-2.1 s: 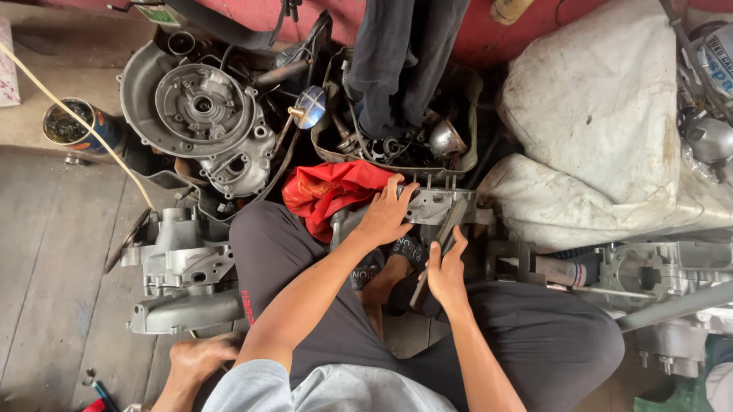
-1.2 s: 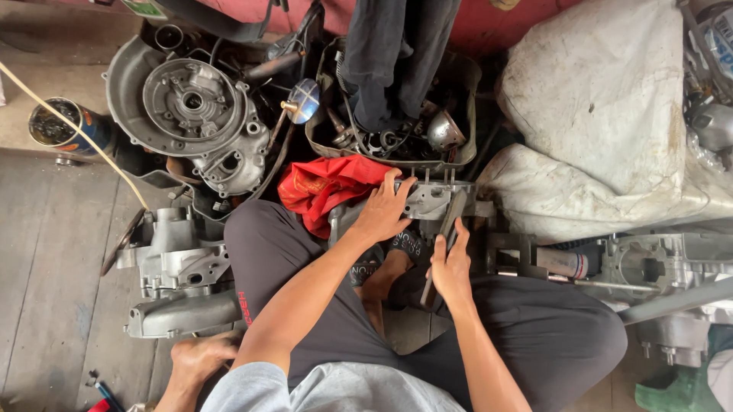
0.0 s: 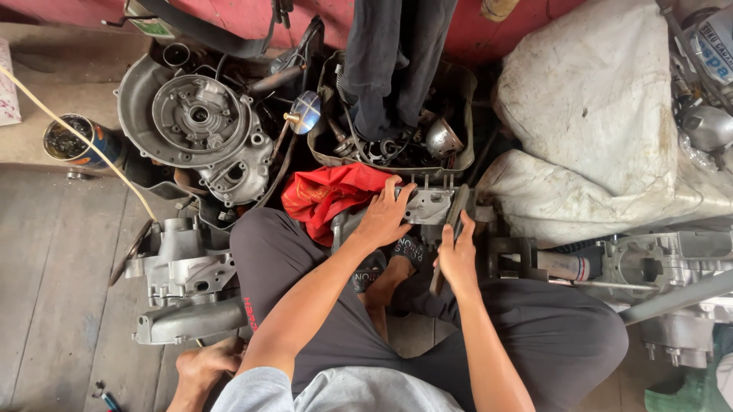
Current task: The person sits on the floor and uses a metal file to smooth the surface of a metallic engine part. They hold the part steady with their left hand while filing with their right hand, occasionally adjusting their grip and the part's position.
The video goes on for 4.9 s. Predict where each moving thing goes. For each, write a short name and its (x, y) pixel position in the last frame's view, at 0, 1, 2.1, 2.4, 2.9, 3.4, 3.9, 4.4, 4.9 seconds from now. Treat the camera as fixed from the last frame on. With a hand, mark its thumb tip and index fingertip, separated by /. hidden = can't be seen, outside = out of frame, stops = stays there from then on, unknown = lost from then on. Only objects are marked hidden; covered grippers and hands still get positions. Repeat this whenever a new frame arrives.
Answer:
flat metal file: (450, 237) (438, 252) (448, 237) (445, 254) (447, 255) (446, 252) (452, 249) (455, 239) (454, 242)
right hand: (450, 227)/(462, 215) (433, 250)/(452, 232) (448, 229)/(462, 215) (444, 245)/(456, 231) (445, 246)/(458, 233) (446, 244)/(458, 231) (452, 240)/(460, 227) (455, 230)/(465, 217) (452, 235)/(461, 219)

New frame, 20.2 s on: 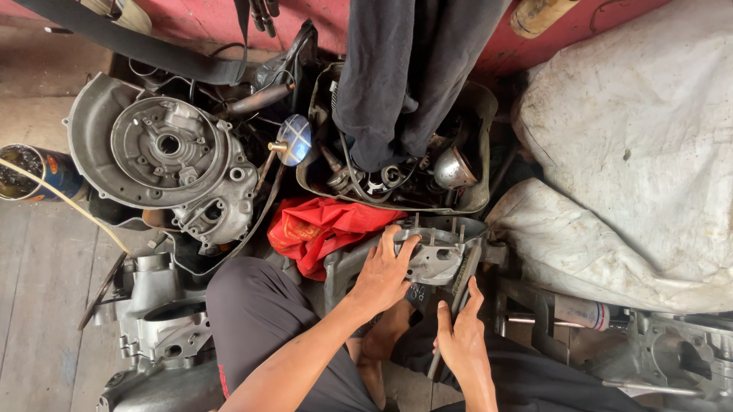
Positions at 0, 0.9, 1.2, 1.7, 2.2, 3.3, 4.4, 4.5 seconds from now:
flat metal file: (455, 308) (454, 309) (463, 298) (459, 322) (467, 304) (460, 292) (465, 283) (468, 279)
right hand: (443, 305)/(475, 280) (442, 306)/(476, 280) (459, 285)/(478, 263) (449, 337)/(448, 328) (455, 308)/(480, 287) (458, 299)/(475, 272) (462, 289)/(481, 265) (465, 285)/(484, 262)

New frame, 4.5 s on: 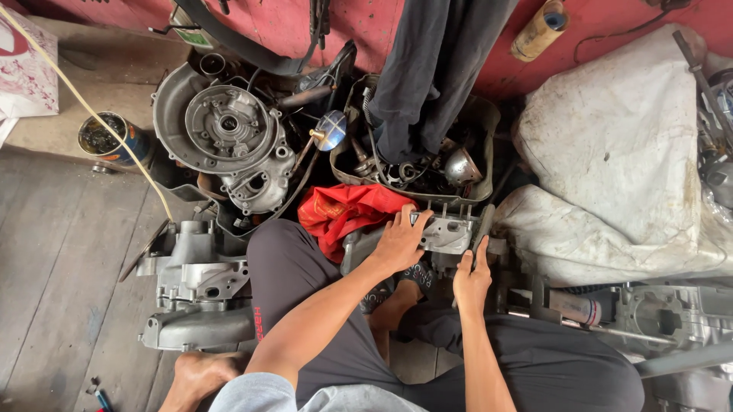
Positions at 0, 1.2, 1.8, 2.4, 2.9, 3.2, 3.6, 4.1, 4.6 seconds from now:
flat metal file: (473, 253) (480, 253) (471, 260) (477, 269) (465, 265) (464, 266) (462, 261) (466, 269) (456, 268)
right hand: (471, 256)/(488, 239) (471, 273)/(491, 238) (455, 279)/(485, 247) (460, 291)/(487, 256) (456, 289)/(480, 253) (442, 283)/(475, 252) (448, 275)/(478, 244) (440, 284)/(474, 248) (430, 287)/(469, 251)

